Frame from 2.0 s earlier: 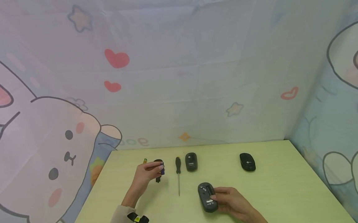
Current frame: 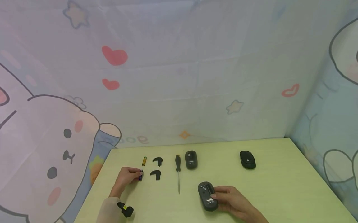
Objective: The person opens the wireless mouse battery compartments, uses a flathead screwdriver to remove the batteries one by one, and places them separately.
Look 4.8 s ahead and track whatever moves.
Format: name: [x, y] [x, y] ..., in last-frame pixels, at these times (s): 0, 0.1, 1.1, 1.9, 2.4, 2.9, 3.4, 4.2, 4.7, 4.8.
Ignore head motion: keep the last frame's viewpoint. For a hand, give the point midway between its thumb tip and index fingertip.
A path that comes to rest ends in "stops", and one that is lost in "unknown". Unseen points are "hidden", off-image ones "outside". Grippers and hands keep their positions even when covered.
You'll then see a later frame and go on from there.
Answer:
black wireless mouse: [208, 196] [208, 196] [208, 195] [210, 194] [211, 193] [212, 191] [213, 186] [218, 171] [218, 162] [217, 161]
left hand: [143, 169] [143, 169] [143, 169] [155, 171] [184, 184] [202, 187] [206, 181] [209, 166] [210, 159] [210, 158]
right hand: [208, 188] [208, 188] [207, 186] [210, 185] [212, 185] [212, 183] [214, 179] [219, 165] [220, 157] [219, 156]

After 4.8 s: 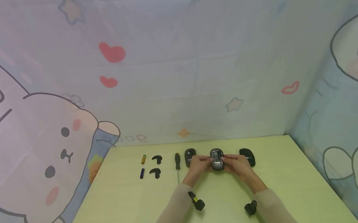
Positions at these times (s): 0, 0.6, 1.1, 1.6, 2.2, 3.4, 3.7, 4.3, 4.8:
left hand: [210, 156] [209, 152] [209, 150] [208, 151] [207, 152] [235, 154] [238, 157] [242, 159] [242, 158]
right hand: [219, 154] [218, 151] [218, 150] [217, 150] [217, 151] [240, 153] [244, 158] stops

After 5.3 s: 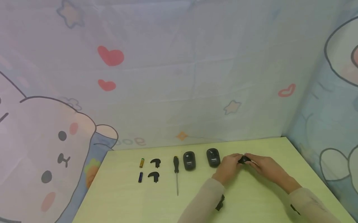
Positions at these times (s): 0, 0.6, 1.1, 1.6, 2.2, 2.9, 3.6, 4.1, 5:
black wireless mouse: [244, 159] [238, 163] [231, 169] [221, 176] [210, 183] [205, 185] stops
left hand: [237, 156] [234, 157] [226, 158] [214, 163] [203, 169] [202, 174] [203, 175] [204, 176] [201, 171]
right hand: [241, 156] [236, 154] [230, 157] [220, 168] [210, 178] [205, 179] stops

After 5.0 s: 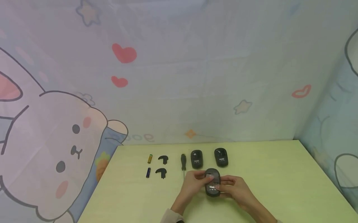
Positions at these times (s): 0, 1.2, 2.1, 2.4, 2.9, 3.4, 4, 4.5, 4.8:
black wireless mouse: [213, 183] [213, 185] [212, 186] [211, 187] [211, 188] stops
black battery cover: hidden [214, 175] [212, 171] [210, 169] [203, 165] [194, 168] [179, 179] [168, 183] [164, 185]
left hand: [208, 170] [207, 170] [204, 167] [202, 164] [196, 160] [186, 163] [173, 173] [163, 177] [159, 179]

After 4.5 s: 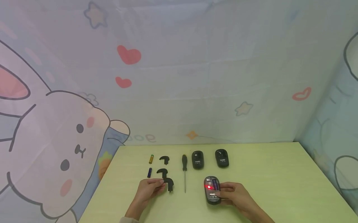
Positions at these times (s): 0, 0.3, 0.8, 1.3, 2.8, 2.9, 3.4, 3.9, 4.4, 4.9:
black battery cover: [169, 183] [165, 185] [163, 185] stops
black and yellow screwdriver: [185, 170] [185, 170] [185, 170] [185, 170] [185, 170] [185, 170] [185, 170] [191, 167] [192, 165] [195, 159]
left hand: [164, 177] [161, 179] [157, 180] [156, 177] [180, 161] [182, 160] [183, 155] [183, 155] [184, 157] [183, 159]

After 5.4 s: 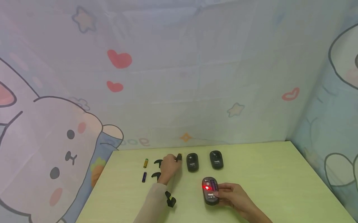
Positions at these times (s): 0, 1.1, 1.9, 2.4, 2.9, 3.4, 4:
black and yellow screwdriver: [178, 159] [184, 168] [184, 164] [180, 159] [183, 164] [187, 158] [199, 160]
left hand: [178, 159] [182, 159] [182, 162] [179, 155] [182, 150] [185, 143] [197, 146]

